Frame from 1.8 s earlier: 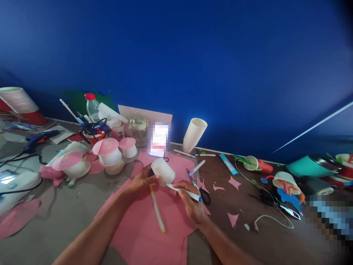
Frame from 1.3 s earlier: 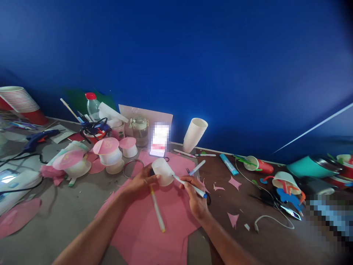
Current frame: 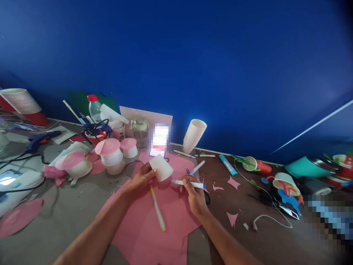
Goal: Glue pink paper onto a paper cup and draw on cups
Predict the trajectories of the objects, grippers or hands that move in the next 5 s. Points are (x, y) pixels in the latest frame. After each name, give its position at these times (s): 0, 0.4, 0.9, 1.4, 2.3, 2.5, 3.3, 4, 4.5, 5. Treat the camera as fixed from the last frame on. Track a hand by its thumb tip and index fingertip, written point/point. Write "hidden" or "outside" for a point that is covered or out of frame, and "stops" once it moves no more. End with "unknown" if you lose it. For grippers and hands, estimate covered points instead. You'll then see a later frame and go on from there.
small white paper cup: (161, 168) (161, 167) (162, 168) (165, 171) (165, 175) (165, 173) (163, 171) stops
white marker with dark blue end: (189, 184) (192, 179) (178, 177) (178, 177) (178, 177) (178, 177) (178, 177) (178, 177) (179, 173) (172, 183)
white marker with light blue end: (197, 168) (197, 168) (197, 168) (197, 168) (197, 168) (197, 168) (199, 169) (195, 170) (179, 186) (202, 190)
dark blue marker cap: hidden hidden hidden hidden hidden hidden (152, 174) (147, 168) (145, 162) (153, 167)
left hand: (160, 169)/(163, 165) (159, 168)/(162, 165) (161, 170)/(162, 164) (164, 172)/(165, 160) (162, 173)/(162, 163) (161, 174)/(160, 163) (158, 173)/(160, 160) (150, 169)/(152, 165) (147, 162)/(148, 157) (153, 164)/(155, 168)
right hand: (183, 178)/(180, 184) (185, 177)/(185, 169) (177, 186)/(182, 168) (173, 190)/(179, 171) (171, 194)/(168, 176) (172, 194)/(167, 193) (198, 176)/(192, 172) (197, 173)/(192, 168) (181, 186)/(176, 182) (192, 181)/(183, 179)

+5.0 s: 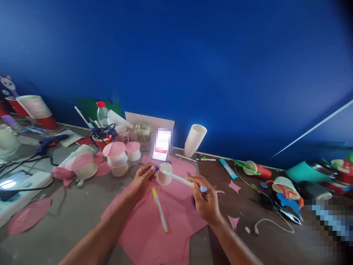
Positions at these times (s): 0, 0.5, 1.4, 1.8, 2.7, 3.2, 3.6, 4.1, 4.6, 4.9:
small white paper cup: (164, 174) (164, 174) (164, 174) (164, 174) (178, 175) (166, 175) stops
white marker with dark blue end: (176, 177) (175, 181) (176, 182) (209, 164) (215, 172) stops
white marker with light blue end: (203, 189) (197, 191) (195, 200) (218, 173) (184, 191) (195, 192) (188, 187) (182, 182) (181, 186) (183, 186)
dark blue marker cap: (157, 169) (160, 175) (191, 163) (202, 159) (220, 165) hidden hidden hidden hidden hidden
left hand: (156, 166)/(158, 170) (161, 170)/(163, 176) unknown
right hand: (194, 182)/(184, 180) (189, 184)/(180, 183) (182, 187)/(173, 182) (213, 167)/(208, 164) (182, 186)/(180, 168) (186, 192)/(186, 175) unknown

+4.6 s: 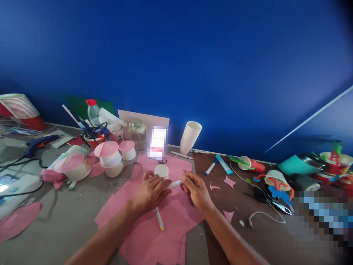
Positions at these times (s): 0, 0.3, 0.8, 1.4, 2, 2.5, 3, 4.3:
white marker with light blue end: (175, 184) (177, 183) (180, 182) (178, 187) (165, 193) (165, 176) (145, 170) (192, 164)
light blue marker cap: (181, 182) (184, 181) (187, 180) (185, 186) hidden hidden (156, 232) (178, 188)
left hand: (170, 188)/(170, 184) (172, 188)/(172, 185) (174, 187)/(173, 186) (172, 190)/(170, 187) (156, 178)/(162, 175) (163, 176)/(170, 178) (145, 158)/(149, 169) (155, 171)/(150, 159)
right hand: (182, 175)/(182, 182) (184, 175)/(183, 182) (187, 174)/(186, 181) (184, 180)/(190, 193) (169, 194)/(173, 211) (167, 192)/(164, 206) (156, 232)/(143, 219) (203, 164)/(199, 165)

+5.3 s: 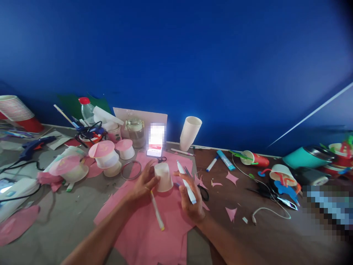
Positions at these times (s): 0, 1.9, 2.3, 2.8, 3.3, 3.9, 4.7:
white marker with light blue end: (186, 183) (187, 186) (178, 202) (179, 204) stops
right hand: (183, 187)/(178, 175) (181, 192)/(177, 179) (171, 200)/(167, 185) (171, 199)/(164, 192) (169, 196)/(163, 191) (169, 197)/(163, 191) (171, 196)/(166, 190)

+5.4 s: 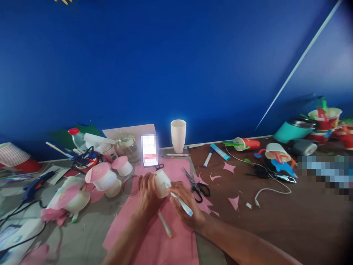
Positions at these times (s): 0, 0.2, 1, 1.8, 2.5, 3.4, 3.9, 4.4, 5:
white marker with light blue end: (181, 203) (182, 207) (182, 207) (186, 204) (184, 197) (185, 198) (188, 199) (186, 196) (189, 193)
right hand: (173, 197)/(166, 193) (171, 201)/(164, 200) (172, 200)/(165, 201) (173, 196)/(168, 201) (174, 191)/(169, 187) (175, 191)/(170, 191) (177, 191)/(171, 191) (176, 189)/(172, 190) (180, 185)/(175, 190)

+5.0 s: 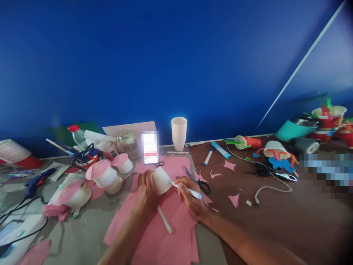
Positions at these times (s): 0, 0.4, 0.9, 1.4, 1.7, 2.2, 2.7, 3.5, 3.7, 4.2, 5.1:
white marker with light blue end: (189, 191) (185, 202) (188, 192) (187, 193) (184, 193) (183, 192) (188, 193) (189, 194) (184, 194) (189, 192) (188, 195)
right hand: (180, 182)/(175, 187) (173, 194)/(169, 201) (179, 183)/(175, 192) (180, 186)/(174, 186) (178, 189)/(170, 187) (176, 187)/(169, 185) (179, 186)/(174, 187) (178, 185)/(176, 193) (175, 189)/(170, 187) (178, 183)/(178, 193) (177, 188)/(173, 194)

